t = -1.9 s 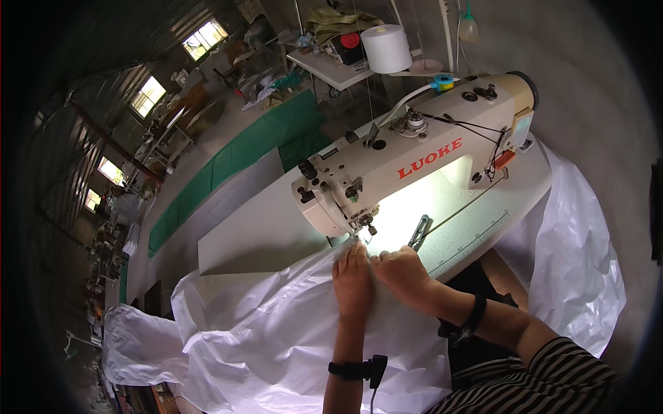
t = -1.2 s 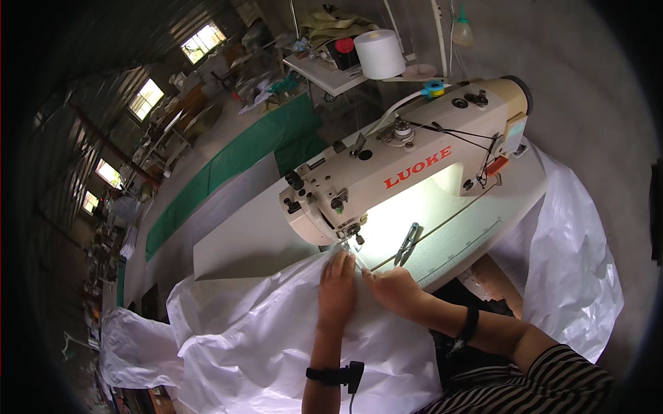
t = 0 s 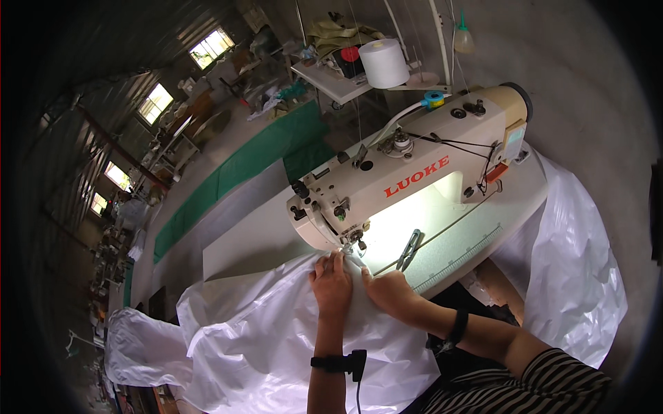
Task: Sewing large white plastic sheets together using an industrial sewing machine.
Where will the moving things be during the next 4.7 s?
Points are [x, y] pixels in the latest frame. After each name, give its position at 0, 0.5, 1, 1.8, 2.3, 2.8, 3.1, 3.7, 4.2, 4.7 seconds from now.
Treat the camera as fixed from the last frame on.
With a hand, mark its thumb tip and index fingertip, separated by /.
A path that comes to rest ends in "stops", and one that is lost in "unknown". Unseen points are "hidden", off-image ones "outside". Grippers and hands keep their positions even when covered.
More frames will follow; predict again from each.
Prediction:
large white plastic sheet: [290, 336] [290, 338] [284, 336] [302, 346] [297, 340] [300, 347] [308, 347] [304, 354] [305, 355] [300, 348]
left hand: [341, 271]/[339, 255] [343, 270]/[338, 252] [332, 263]/[331, 251] [420, 392]/[393, 371] [335, 404]/[322, 392] outside outside outside outside outside
right hand: [376, 284]/[364, 268] [376, 284]/[367, 268] [366, 285]/[359, 269] [415, 382]/[414, 375] [399, 358]/[397, 351] [428, 380]/[425, 376] outside outside outside [408, 339]/[400, 321]

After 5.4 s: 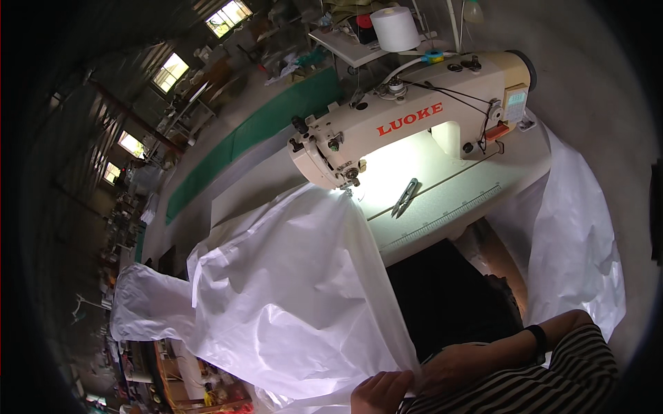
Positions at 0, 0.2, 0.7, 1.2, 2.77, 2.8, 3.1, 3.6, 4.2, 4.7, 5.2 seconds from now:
large white plastic sheet: [295, 295] [295, 296] [287, 287] [287, 270] [308, 285] [305, 289] [300, 292] [296, 286] [297, 282] [303, 282] [310, 284]
left hand: [405, 385]/[405, 377] [408, 386]/[404, 379] [416, 374]/[413, 372] [391, 319]/[390, 323] [294, 319]/[274, 322] [298, 323]/[275, 325] [316, 407]/[295, 397] [293, 319]/[247, 311] [254, 313]/[255, 307] [378, 355]/[375, 348] [394, 359]/[390, 354]
right hand: [425, 385]/[412, 377] [431, 400]/[418, 399] [382, 265]/[378, 257] [382, 266]/[376, 242] [440, 343]/[430, 338] [435, 345]/[427, 340] [441, 338]/[427, 332] [411, 342]/[398, 337] [346, 324]/[347, 326] [414, 360]/[412, 361] [414, 383]/[411, 376]

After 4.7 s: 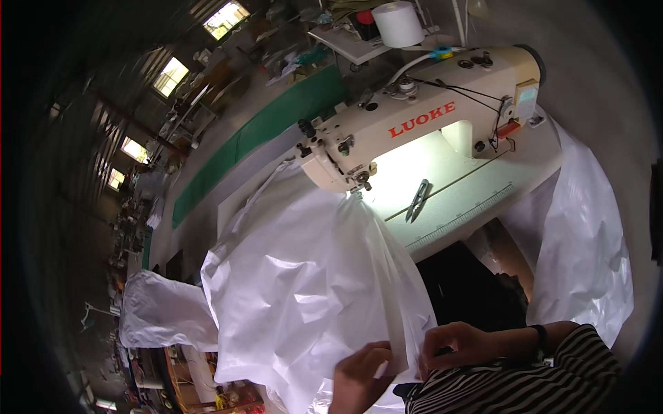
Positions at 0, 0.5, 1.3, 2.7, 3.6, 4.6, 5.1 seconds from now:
left hand: [394, 361]/[391, 355] [408, 363]/[405, 358] [383, 369]/[378, 365] [424, 363]/[421, 360] [382, 344]/[376, 337] [274, 324]/[270, 320] [280, 290]/[275, 287]
right hand: [430, 366]/[428, 367] [429, 387]/[426, 381] [425, 358]/[427, 351] [399, 303]/[378, 300] [433, 298]/[417, 271] [394, 270]/[385, 242] [383, 242]/[372, 218]

